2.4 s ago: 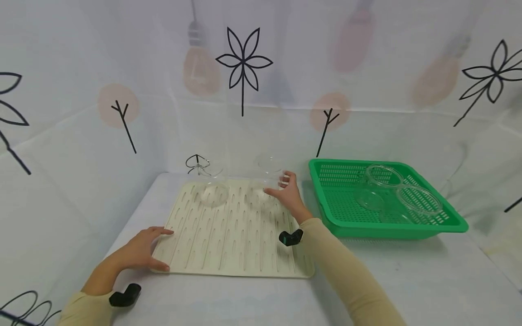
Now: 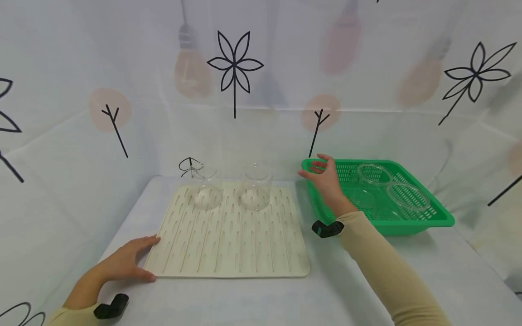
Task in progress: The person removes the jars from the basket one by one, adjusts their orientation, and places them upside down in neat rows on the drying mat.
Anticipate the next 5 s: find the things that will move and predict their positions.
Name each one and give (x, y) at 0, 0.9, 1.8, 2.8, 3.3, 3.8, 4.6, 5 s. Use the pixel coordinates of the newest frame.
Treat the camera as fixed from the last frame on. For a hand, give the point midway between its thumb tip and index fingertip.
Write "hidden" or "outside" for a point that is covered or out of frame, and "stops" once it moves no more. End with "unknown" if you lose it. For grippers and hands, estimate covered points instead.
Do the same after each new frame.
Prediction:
clear plastic jar: (369, 187) (369, 187) (366, 187) (334, 189) (335, 189) (330, 186) (328, 182) (329, 178)
right hand: (317, 162) (359, 159) (383, 162) (356, 174) (352, 185) (345, 179) (344, 171) (344, 169)

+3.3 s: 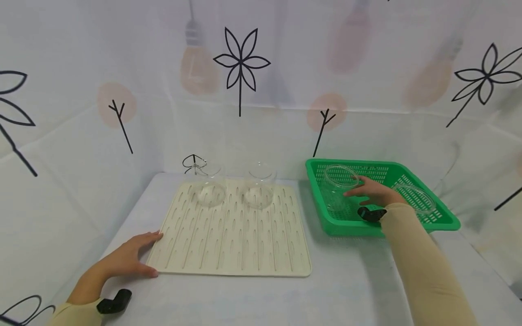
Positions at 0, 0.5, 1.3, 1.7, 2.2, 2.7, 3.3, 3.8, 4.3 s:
clear plastic jar: (339, 190) (334, 187) (332, 183) (333, 179) (333, 177) (331, 176) (329, 175) (325, 174) (317, 175)
right hand: (356, 186) (350, 180) (349, 172) (349, 170) (348, 168) (345, 167) (342, 168) (337, 168) (329, 170)

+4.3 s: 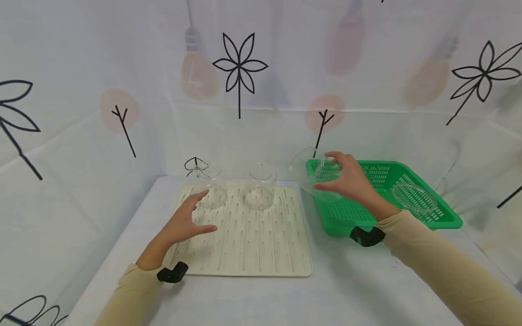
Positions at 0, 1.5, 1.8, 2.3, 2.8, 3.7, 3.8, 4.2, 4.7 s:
clear plastic jar: (316, 175) (279, 183) (274, 187) (267, 192) (265, 194) (269, 195) stops
left hand: (219, 210) (250, 197) (255, 195) (261, 194) (265, 196) (258, 195) (258, 194) (255, 192) (254, 190)
right hand: (327, 170) (293, 186) (287, 189) (280, 195) (276, 198) (293, 192) (294, 194) (289, 208) (286, 212)

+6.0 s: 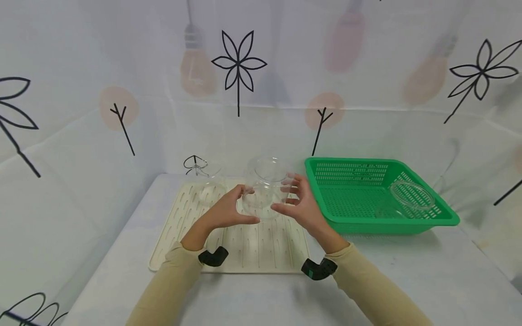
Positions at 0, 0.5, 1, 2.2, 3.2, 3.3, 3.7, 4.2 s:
clear plastic jar: (266, 187) (263, 187) (255, 187) (238, 193) (212, 207) (210, 209) (202, 217) (201, 222)
left hand: (262, 208) (257, 201) (241, 206) (201, 236) (173, 256) stops
right hand: (287, 189) (285, 187) (276, 187) (255, 190) (230, 203) (228, 206) (220, 213) (220, 217)

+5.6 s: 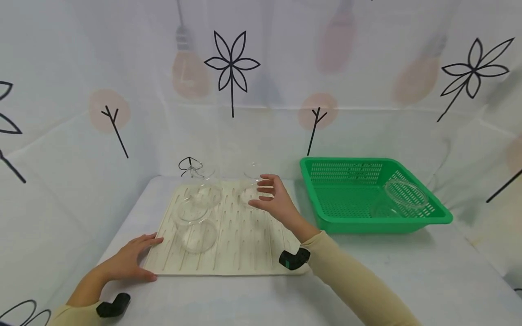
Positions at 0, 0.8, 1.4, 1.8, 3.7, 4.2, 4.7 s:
clear plastic jar: (399, 200) (399, 200) (399, 200) (399, 200) (373, 194) (339, 186) (339, 186)
right hand: (262, 190) (307, 173) (335, 169) (357, 164) (404, 172) (374, 173) (364, 185)

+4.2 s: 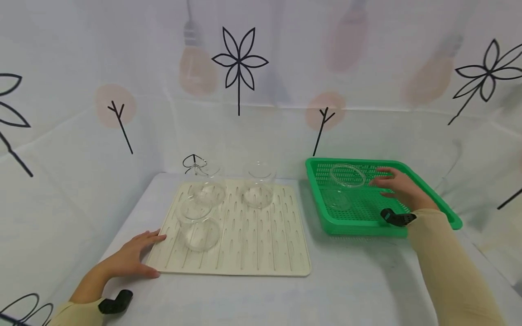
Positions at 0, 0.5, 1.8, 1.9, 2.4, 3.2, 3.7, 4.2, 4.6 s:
clear plastic jar: (345, 187) (345, 187) (331, 181) (330, 179) (331, 174) (332, 176) (331, 179) (327, 182) (323, 184)
right hand: (382, 175) (371, 188) (348, 176) (348, 174) (345, 165) (343, 169) (341, 173) (336, 177) (332, 179)

